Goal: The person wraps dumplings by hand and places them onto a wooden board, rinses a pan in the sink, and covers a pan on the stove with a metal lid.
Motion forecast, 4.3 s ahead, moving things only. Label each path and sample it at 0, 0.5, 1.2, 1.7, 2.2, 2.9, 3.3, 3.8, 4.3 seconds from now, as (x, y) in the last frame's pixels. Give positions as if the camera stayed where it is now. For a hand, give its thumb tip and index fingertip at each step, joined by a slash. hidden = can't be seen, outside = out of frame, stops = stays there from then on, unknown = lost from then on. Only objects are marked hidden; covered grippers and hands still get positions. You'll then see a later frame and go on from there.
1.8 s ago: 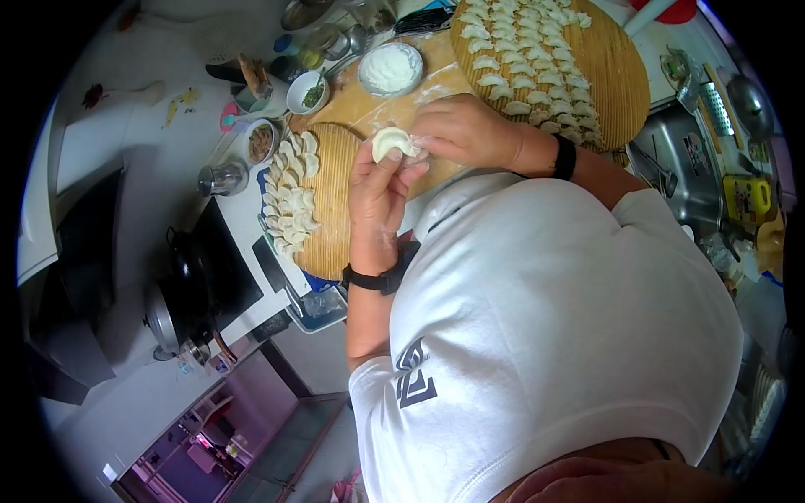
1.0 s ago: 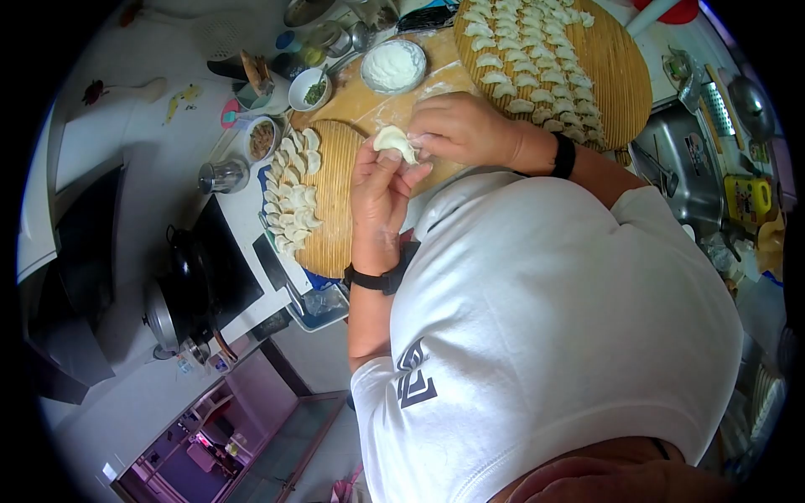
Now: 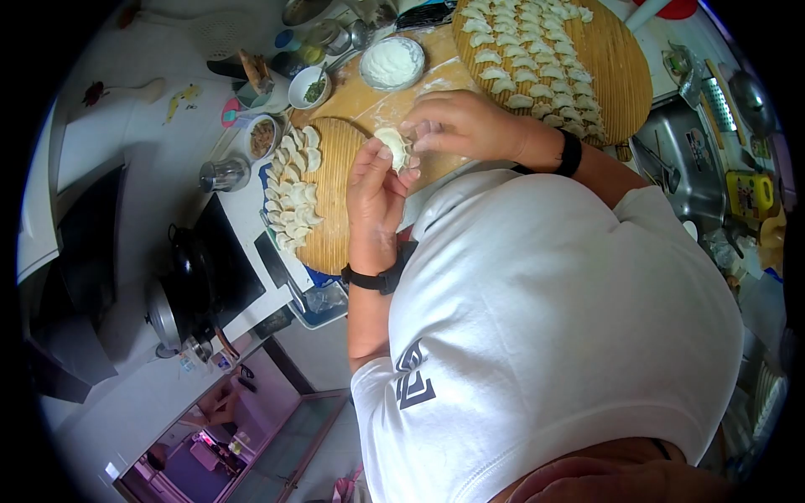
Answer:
pleated white dumpling: (394, 146) (404, 147) (407, 154) (419, 162) (432, 155) (566, 61) outside hidden hidden
left hand: (383, 149)/(388, 135) (391, 149)/(396, 138) (393, 149)/(399, 140) (404, 152)/(409, 144) (414, 146)/(422, 139) (489, 117)/(493, 104) (469, 103)/(472, 98) (436, 125)/(438, 123) (432, 151)/(438, 144)
right hand: (424, 141)/(414, 132) (423, 136)/(411, 127) (421, 141)/(407, 126) (430, 147)/(425, 138) (447, 142)/(429, 128) (560, 70)/(562, 70) outside/(601, 6) (567, 6)/outside (619, 27)/(618, 32)

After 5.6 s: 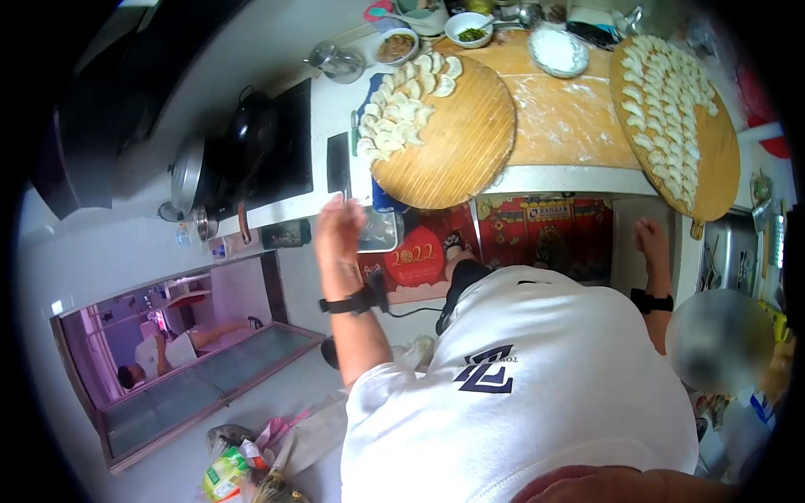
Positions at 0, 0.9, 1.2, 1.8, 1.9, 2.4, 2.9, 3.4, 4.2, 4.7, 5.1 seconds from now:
black wok with wooden handle: (253, 136) (233, 143) (229, 146) (240, 160) (263, 154) (640, 172) (737, 275) (751, 289) (758, 296) (752, 305) (746, 305)
left hand: (338, 203)/(340, 197) (242, 203)/(251, 204) (242, 203)/(242, 203) (272, 263)/(273, 258) (292, 274)/(292, 268) (500, 290)/(505, 277) (669, 263)/(670, 264) (712, 272)/(710, 269) (735, 293)/(733, 288) (728, 298)/(725, 294) (718, 300)/(716, 295)
right hand: (637, 223)/(636, 223) (492, 225)/(496, 227) (484, 238)/(487, 240) (510, 228)/(512, 234) (543, 239)/(543, 240) (632, 302)/(629, 299) (674, 343)/(671, 342) (731, 374)/(729, 373) (740, 368)/(744, 373) (734, 371)/(742, 370) (733, 369)/(742, 370)

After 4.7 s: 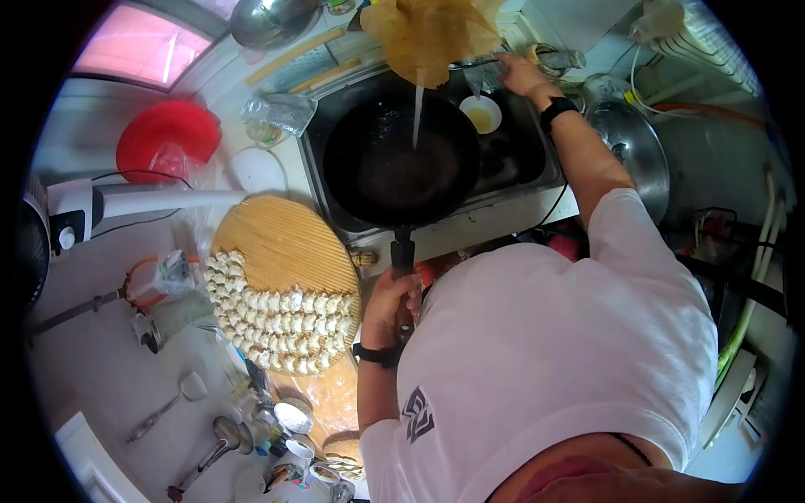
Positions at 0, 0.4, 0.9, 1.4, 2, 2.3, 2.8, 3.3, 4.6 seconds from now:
black wok with wooden handle: (402, 158) (410, 163) (414, 169) (412, 172) stops
left hand: (416, 278)/(413, 277) (425, 279)/(420, 277) (430, 281)/(424, 279) stops

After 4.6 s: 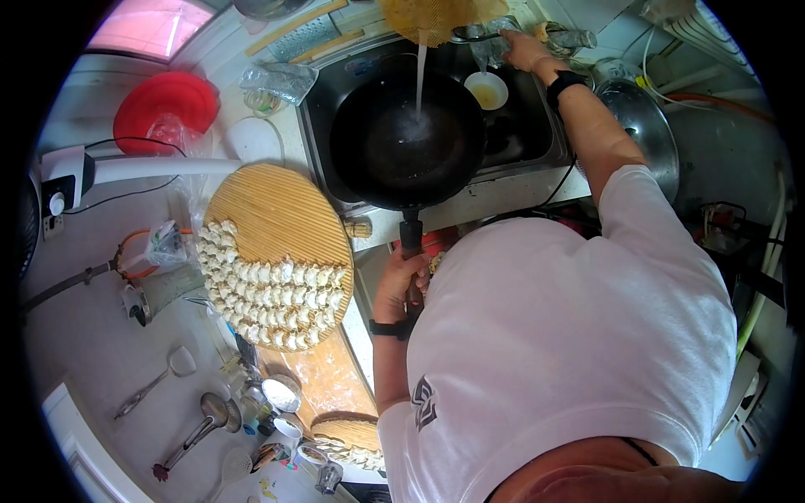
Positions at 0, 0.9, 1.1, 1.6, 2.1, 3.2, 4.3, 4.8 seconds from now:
black wok with wooden handle: (407, 140) (407, 140) (408, 140) (407, 140) (405, 141) (402, 141) (390, 146) (326, 234)
swivel faucet with yellow plastic cover: hidden (435, 19) (436, 19) (437, 17) (441, 16) (454, 15) (455, 7) outside
left hand: (429, 257)/(423, 253) (428, 256)/(421, 254) (428, 255)/(422, 254) (430, 257)/(422, 254) (429, 257)/(421, 255) (430, 257)/(425, 255) (431, 263)/(424, 261) (413, 355)/(406, 344)

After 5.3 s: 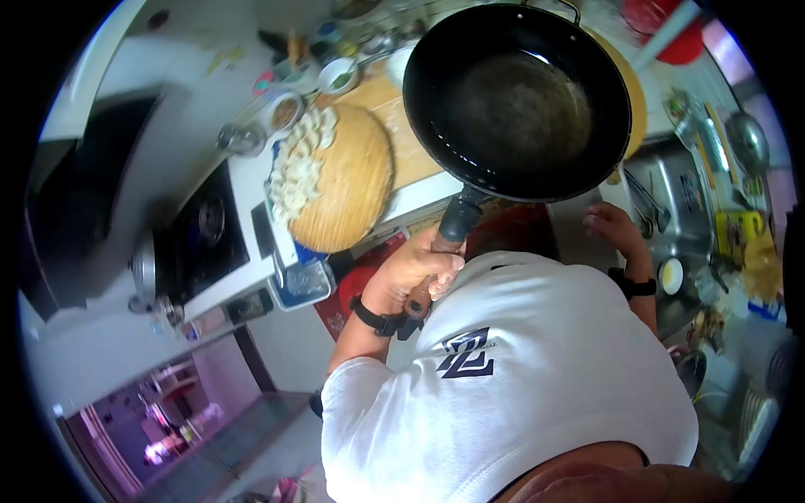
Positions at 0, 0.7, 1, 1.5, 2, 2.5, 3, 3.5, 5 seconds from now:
black wok with wooden handle: (517, 103) (208, 224) (176, 259) (157, 267) (158, 258) (159, 250) (161, 244) (161, 246) (181, 229)
crescent-shaped white dumpling: hidden (326, 138) (326, 138) (326, 138) (326, 138) (326, 138) (326, 138) (325, 140) (417, 117)
left hand: (463, 265)/(462, 250) (297, 311)/(299, 304) (254, 315)/(254, 309) (211, 303)/(212, 300) (205, 287)/(206, 287) (205, 281)/(206, 279) (203, 279)/(205, 276) (196, 294)/(213, 281) (301, 237)/(319, 227)
right hand: (590, 219)/(587, 213) (454, 207)/(453, 204) (420, 224)/(426, 222) (405, 254)/(414, 250) (402, 262)/(415, 254) (384, 261)/(393, 257) (338, 192)/(342, 194) (321, 137)/(339, 134) (416, 123)/(420, 111)

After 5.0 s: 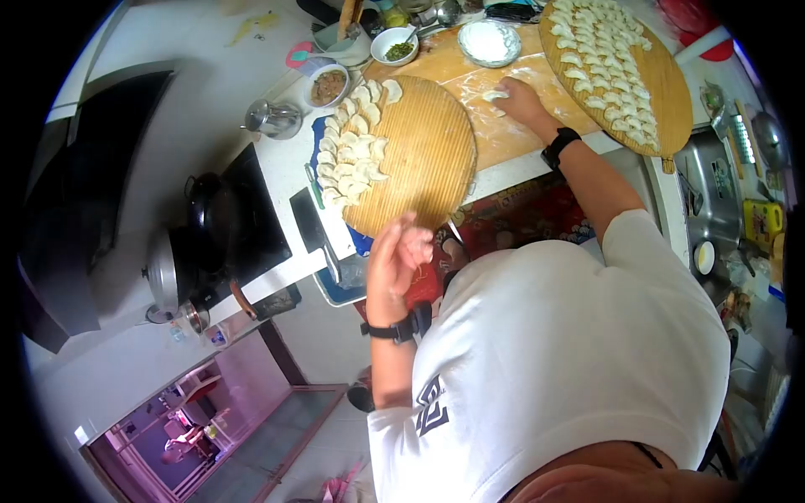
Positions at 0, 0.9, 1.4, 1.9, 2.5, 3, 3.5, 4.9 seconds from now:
crescent-shaped white dumpling: (496, 96) (380, 172) (375, 164) (378, 168) (378, 172) (381, 175) (385, 176) (397, 185)
left hand: (391, 227)/(409, 213) (378, 179)/(372, 164) (373, 172)/(358, 161) (376, 175)/(363, 163) (381, 178)/(366, 167) (385, 181)/(370, 170) (390, 180)/(377, 168) (397, 190)/(389, 171)
right hand: (495, 102)/(497, 89) (417, 184)/(418, 176) (404, 178)/(408, 164) (406, 179)/(408, 169) (410, 179)/(407, 166) (411, 184)/(407, 178) (413, 182)/(417, 174) (424, 181)/(419, 170)

